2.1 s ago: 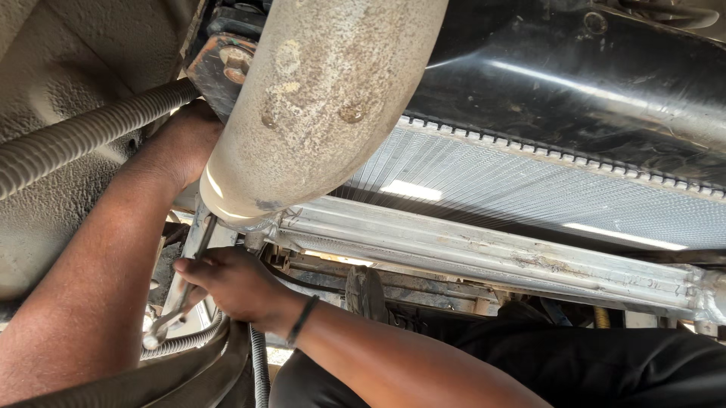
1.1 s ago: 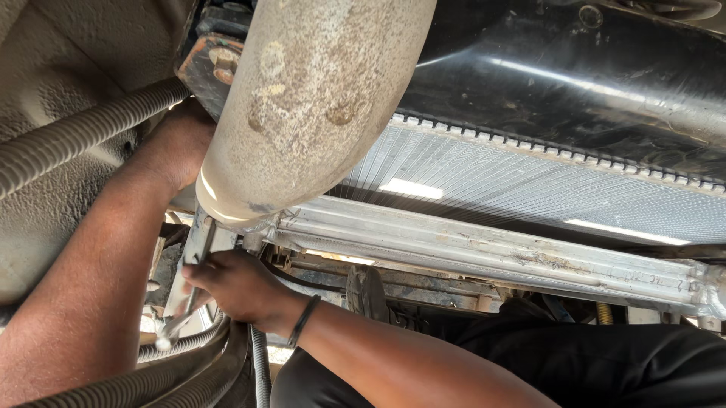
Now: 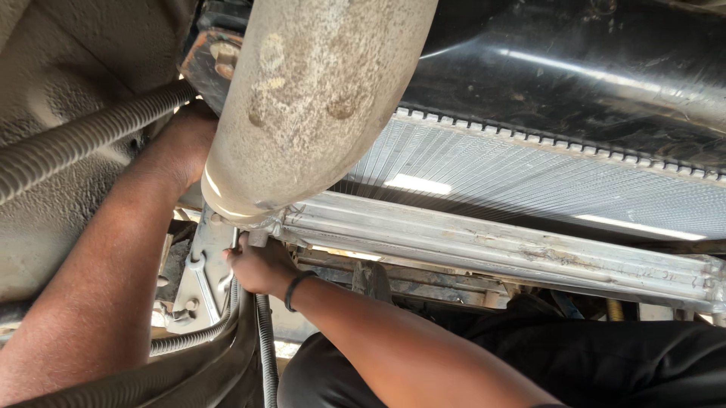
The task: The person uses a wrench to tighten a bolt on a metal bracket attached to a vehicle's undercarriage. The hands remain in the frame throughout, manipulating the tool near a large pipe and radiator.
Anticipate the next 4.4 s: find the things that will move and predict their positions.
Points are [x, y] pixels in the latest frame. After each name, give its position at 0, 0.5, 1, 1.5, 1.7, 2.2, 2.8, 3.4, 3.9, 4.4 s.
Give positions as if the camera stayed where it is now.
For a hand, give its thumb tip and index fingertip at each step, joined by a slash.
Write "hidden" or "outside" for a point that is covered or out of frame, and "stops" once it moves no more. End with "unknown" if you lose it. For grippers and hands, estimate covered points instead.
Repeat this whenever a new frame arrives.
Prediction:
offset ring wrench: [233, 256] [219, 268] [202, 271] [215, 267] [216, 271] [215, 269] [211, 273] [232, 254] [204, 267] [234, 254]
right hand: [221, 261]/[236, 261] [209, 262]/[218, 266] [195, 267]/[212, 276] [205, 267]/[224, 263] [199, 271]/[196, 275] [208, 266]/[220, 265] [199, 274]/[214, 286] [221, 263]/[228, 254] [191, 272]/[196, 286] [224, 257]/[249, 234]

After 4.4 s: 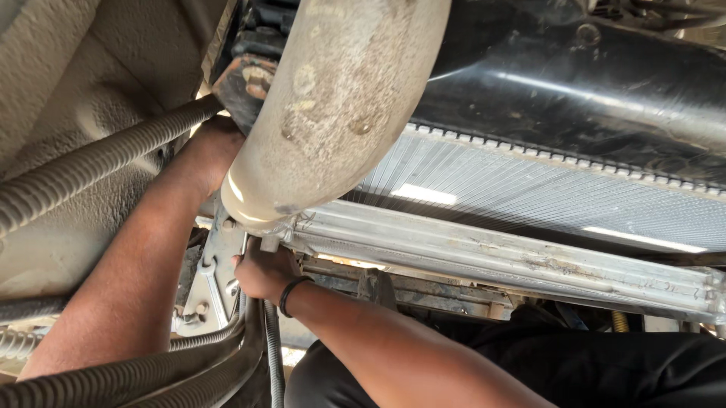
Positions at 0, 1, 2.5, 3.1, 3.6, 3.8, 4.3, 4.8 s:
offset ring wrench: [242, 261] [243, 259] [208, 274] [235, 263] [227, 273] [243, 258] [232, 267] [217, 275]
right hand: [232, 263]/[257, 241] [236, 261]/[256, 247] [201, 276]/[202, 285] [224, 270]/[241, 257] [222, 276]/[233, 276] [234, 263]/[246, 252] [223, 272]/[243, 261] [210, 269]/[220, 282]

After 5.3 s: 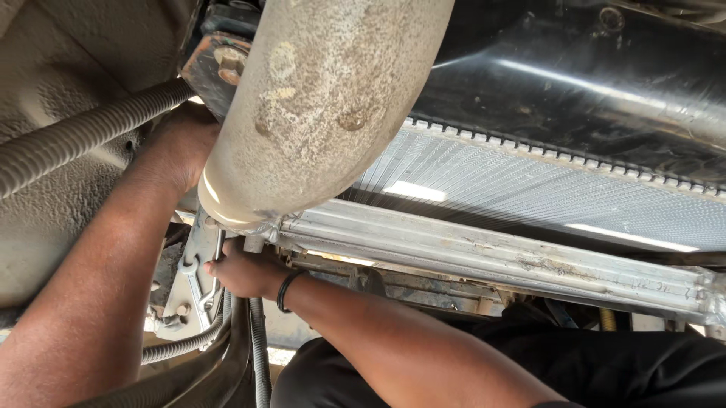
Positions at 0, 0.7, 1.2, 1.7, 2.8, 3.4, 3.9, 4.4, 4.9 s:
offset ring wrench: [216, 265] [231, 255] [201, 273] [222, 259] [198, 274] [226, 259] [187, 269] [220, 262] [193, 272]
left hand: [258, 127]/[229, 132] [248, 131]/[239, 129] [249, 132]/[239, 132] [244, 132]/[233, 131] [259, 136]/[245, 132] [255, 134]/[239, 137] [253, 138]/[239, 134] [254, 144]/[241, 141] [257, 139]/[236, 135]
right hand: [207, 265]/[227, 253] [222, 259]/[238, 247] [189, 276]/[187, 285] [215, 261]/[237, 246] [183, 269]/[182, 288] [218, 258]/[230, 256] [183, 270]/[181, 287] [216, 265]/[236, 263] [183, 277]/[182, 292]

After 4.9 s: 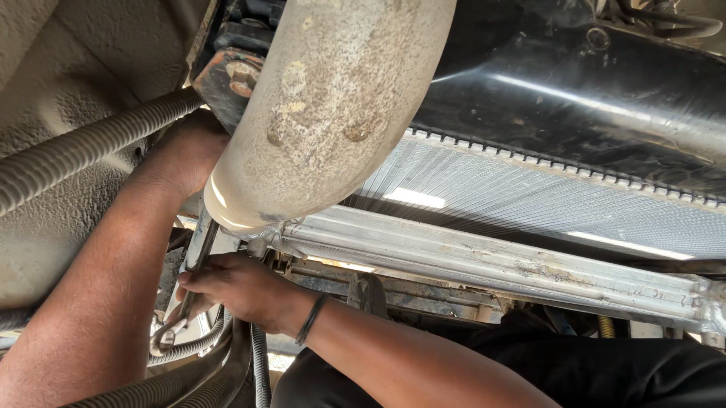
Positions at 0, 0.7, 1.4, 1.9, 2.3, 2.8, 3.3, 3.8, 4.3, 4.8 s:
offset ring wrench: [194, 277] [227, 263] [201, 275] [225, 264] [204, 275] [201, 275] [230, 262] [202, 274] [200, 275] [225, 265]
right hand: [185, 281]/[183, 296] [223, 268]/[240, 261] [193, 274]/[199, 292] [216, 265]/[224, 258] [193, 272]/[197, 290] [187, 273]/[186, 290] [222, 259]/[240, 255] [192, 273]/[198, 294] [192, 275]/[192, 294] [219, 269]/[237, 257]

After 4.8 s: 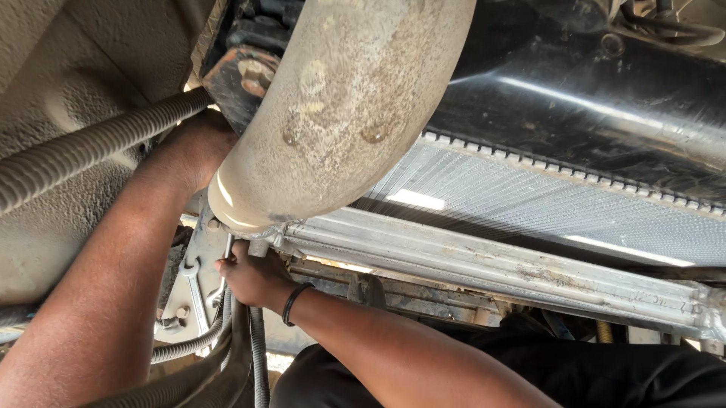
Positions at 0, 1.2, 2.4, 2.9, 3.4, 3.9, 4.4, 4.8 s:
offset ring wrench: [225, 264] [227, 262] [201, 276] [226, 260] [197, 275] [231, 261] [213, 274] [225, 263]
right hand: [218, 267]/[236, 256] [219, 267]/[229, 269] [190, 279]/[203, 288] [221, 271]/[221, 266] [181, 302]/[181, 298] [231, 268]/[235, 264] [206, 277]/[222, 289] [223, 269]/[243, 258]

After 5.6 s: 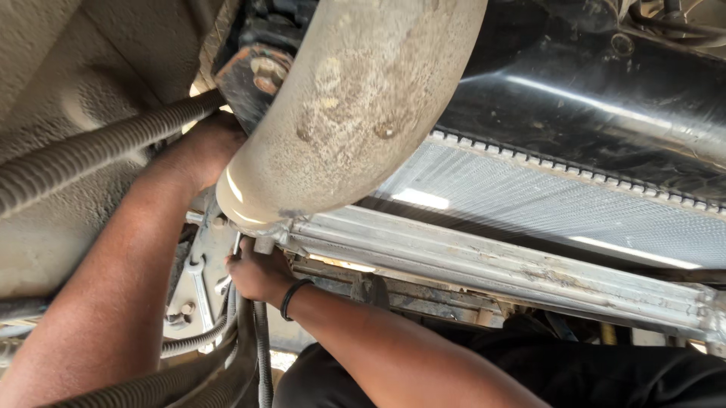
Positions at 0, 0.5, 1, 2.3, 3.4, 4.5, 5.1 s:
offset ring wrench: [234, 258] [196, 271] [194, 269] [200, 272] [213, 274] [233, 257] [211, 274]
left hand: [269, 138]/[253, 131] [266, 145]/[249, 133] [268, 137]/[255, 116] [269, 139]/[255, 128] stops
right hand: [228, 267]/[235, 263] [192, 276]/[191, 288] [186, 270]/[188, 285] [185, 271]/[186, 286] [206, 278]/[213, 286] [232, 271]/[234, 269] [195, 278]/[202, 286]

